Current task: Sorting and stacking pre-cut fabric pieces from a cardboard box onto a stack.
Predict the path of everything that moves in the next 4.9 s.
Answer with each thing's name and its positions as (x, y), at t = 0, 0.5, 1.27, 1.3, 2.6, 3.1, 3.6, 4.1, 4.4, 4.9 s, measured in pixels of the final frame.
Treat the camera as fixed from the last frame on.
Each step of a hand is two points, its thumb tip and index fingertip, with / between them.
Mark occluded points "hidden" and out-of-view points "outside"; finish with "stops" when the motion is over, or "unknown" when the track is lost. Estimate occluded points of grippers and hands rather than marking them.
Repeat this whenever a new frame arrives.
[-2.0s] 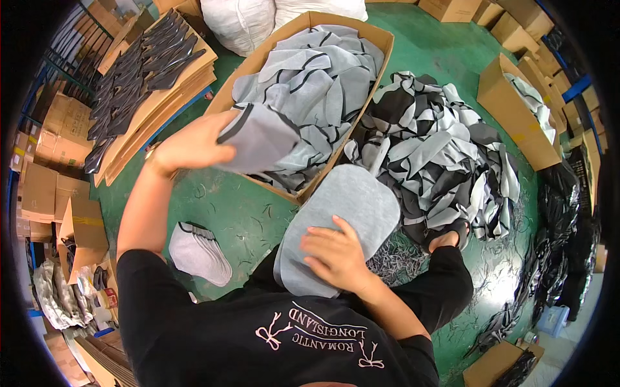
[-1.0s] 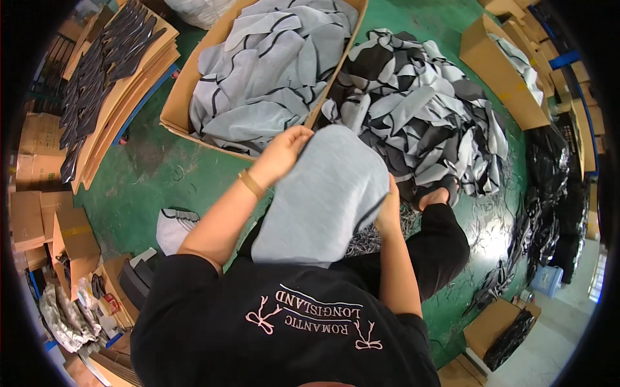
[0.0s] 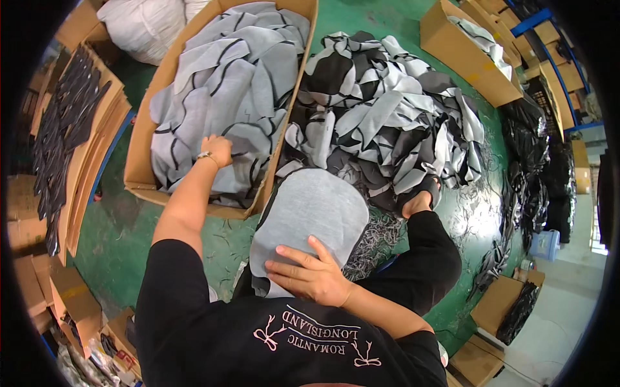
gray fabric piece with black trim: (237, 160) (204, 259) (303, 307) (306, 290) (301, 255) (299, 229) (299, 229) (299, 229) (299, 229) hidden
gray fabric piece with black trim: hidden hidden hidden hidden hidden hidden (153, 163) (157, 187) (243, 357) (320, 252)
left hand: (224, 156)/(222, 152) (167, 232)/(191, 200) (229, 260)/(262, 221) (236, 245)/(262, 198) (319, 243)/(329, 209) (292, 307)/(310, 296) (186, 158)/(190, 143) (134, 180)/(141, 173) (205, 352)/(216, 337) (252, 216)/(262, 212)
right hand: (289, 284)/(275, 276) (350, 267)/(300, 196) (388, 268)/(373, 254) (393, 247)/(379, 234) (312, 308)/(303, 299) (320, 281)/(322, 266) (281, 292)/(264, 278) (280, 287)/(263, 276) (257, 352)/(240, 320) (399, 211)/(389, 198)

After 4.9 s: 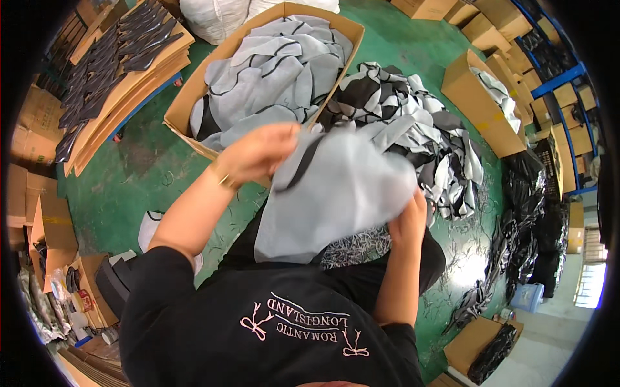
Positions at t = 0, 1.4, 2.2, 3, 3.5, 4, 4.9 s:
gray fabric piece with black trim: (334, 193) (328, 181) (328, 181) hidden hidden hidden hidden
gray fabric piece with black trim: (257, 124) (262, 135) (303, 254) (325, 200) (316, 194) (316, 194) hidden
gray fabric piece with black trim: hidden hidden (243, 144) (243, 144) (231, 145) (266, 121) (339, 190)
left hand: (293, 143)/(299, 145) (253, 120)/(261, 114) (244, 209)/(302, 193) (317, 142)/(319, 145) (270, 142)/(276, 136) (230, 119)/(239, 111) (321, 121)/(324, 130)
right hand: (401, 183)/(394, 174) (296, 212)/(292, 191) (371, 249)/(364, 245) (386, 186)/(393, 172) (305, 202)/(306, 178) (310, 191)/(328, 145) (413, 183)/(404, 170)

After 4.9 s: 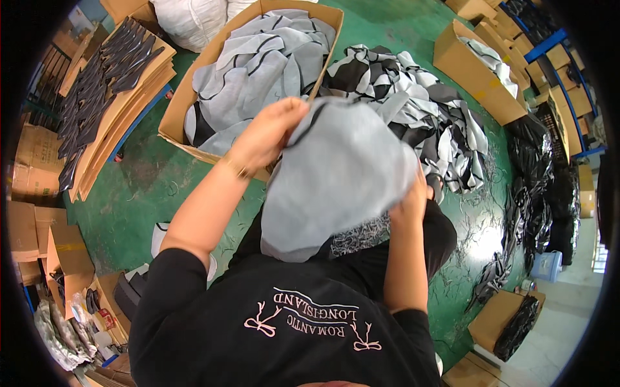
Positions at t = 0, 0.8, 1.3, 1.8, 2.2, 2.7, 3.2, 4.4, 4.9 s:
gray fabric piece with black trim: (334, 174) (307, 198) (317, 192) (317, 192) (317, 192) hidden hidden hidden hidden
gray fabric piece with black trim: hidden (244, 131) (256, 147) (240, 142) (317, 240) (318, 186) (332, 171) stops
gray fabric piece with black trim: hidden hidden hidden hidden hidden hidden hidden (351, 189) (358, 214)
left hand: (305, 108)/(311, 117) (291, 141)/(293, 141) (248, 137)/(251, 135) (202, 159)/(224, 133) (234, 243)/(281, 215) (301, 124)/(305, 125) (301, 124)/(305, 117) (277, 263)/(319, 232) (292, 139)/(355, 176)
right hand: (411, 158)/(400, 147) (323, 170)/(327, 144) (301, 200)/(297, 175) (335, 187)/(317, 143) (390, 222)/(374, 214) (368, 171)/(363, 167) (306, 187)/(308, 156) (402, 147)/(379, 131) (380, 262)/(370, 219)

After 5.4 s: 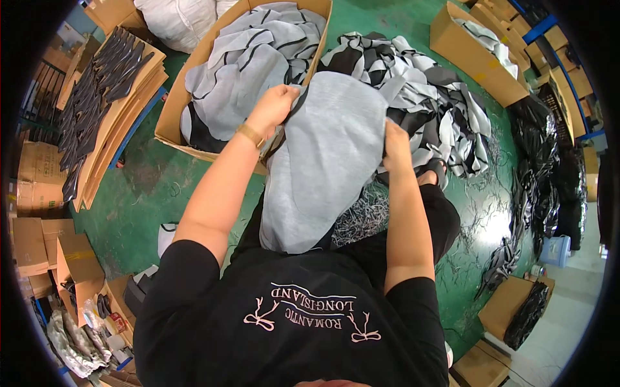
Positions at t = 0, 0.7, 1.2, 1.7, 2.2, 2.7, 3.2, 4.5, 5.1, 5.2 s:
gray fabric piece with black trim: (322, 155) (315, 172) (323, 145) (323, 145) hidden hidden hidden hidden hidden hidden
gray fabric piece with black trim: hidden hidden (274, 113) (248, 161) (325, 177) (318, 179) (325, 146) hidden hidden hidden
gray fabric piece with black trim: (242, 89) (242, 89) (242, 89) (242, 89) (242, 89) (242, 89) (242, 89) (332, 159) (319, 174) (310, 174)
left hand: (297, 93)/(302, 100) (290, 128)/(291, 124) (274, 102)/(270, 95) (216, 170)/(254, 149) (277, 125)/(285, 130) (296, 118)/(301, 126) (271, 94)/(253, 83) (296, 99)/(307, 113) (281, 146)/(279, 137) (281, 140)/(278, 130)
right hand: (384, 124)/(373, 127) (304, 177)/(306, 142) (295, 185)/(293, 153) (311, 170)/(283, 109) (385, 154)/(377, 154) (364, 175)/(362, 169) (292, 187)/(287, 155) (403, 129)/(387, 122) (376, 122)/(381, 110) (337, 141)/(342, 117)

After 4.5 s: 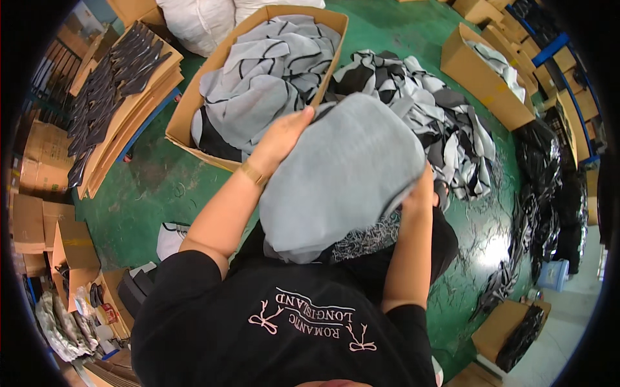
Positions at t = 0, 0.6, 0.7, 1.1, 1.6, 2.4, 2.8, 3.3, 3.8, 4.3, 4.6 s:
gray fabric piece with black trim: (339, 174) (325, 187) (317, 187) (328, 175) (328, 175) (328, 175) hidden hidden hidden hidden hidden
gray fabric piece with black trim: (254, 108) (254, 108) (254, 108) (264, 113) (260, 125) (340, 265) (335, 163) (328, 192) (329, 185) (329, 185) hidden
gray fabric piece with black trim: hidden hidden hidden hidden hidden (271, 109) (271, 109) (271, 109) (272, 117) (258, 85) (334, 199)
left hand: (309, 113)/(319, 128) (290, 157)/(289, 148) (291, 151)/(289, 141) (262, 102)/(256, 89) (244, 130)/(255, 112) (245, 281)/(293, 282) (321, 93)/(319, 103) (298, 144)/(304, 141) (261, 111)/(248, 102) (239, 90)/(251, 72) (292, 177)/(317, 118)
right hand: (410, 150)/(395, 143) (385, 141)/(391, 130) (345, 158)/(352, 134) (302, 193)/(302, 161) (301, 192)/(301, 162) (418, 217)/(404, 218) (399, 149)/(392, 148) (384, 168)/(389, 155) (303, 185)/(309, 153) (304, 178)/(313, 148) (419, 177)/(386, 166)

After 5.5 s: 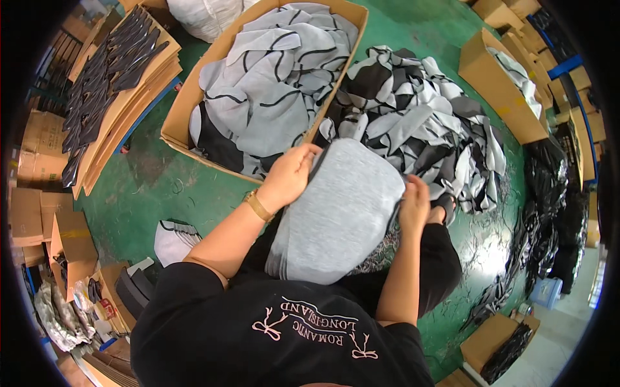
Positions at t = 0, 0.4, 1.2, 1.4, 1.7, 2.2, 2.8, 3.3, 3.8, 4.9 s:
gray fabric piece with black trim: (274, 126) (274, 126) (269, 87) (350, 232) (342, 220) (330, 213) (331, 197) (331, 197) (331, 197) hidden
gray fabric piece with black trim: hidden hidden hidden hidden (221, 118) (221, 118) (228, 123) (232, 105) (288, 311) (330, 203)
left hand: (311, 155)/(317, 153) (286, 104)/(275, 92) (239, 53)/(285, 55) (299, 170)/(358, 159) (313, 153)/(324, 157) (305, 151)/(310, 150) (228, 113)/(231, 106) (208, 127)/(222, 113) (217, 327)/(244, 311) (300, 147)/(302, 144)
right hand: (407, 185)/(407, 177) (314, 204)/(330, 168) (340, 191)/(342, 160) (402, 194)/(381, 172) (425, 216)/(419, 193) (386, 209)/(384, 200) (305, 199)/(314, 164) (303, 204)/(326, 151) (355, 339)/(358, 312) (375, 233)/(390, 215)

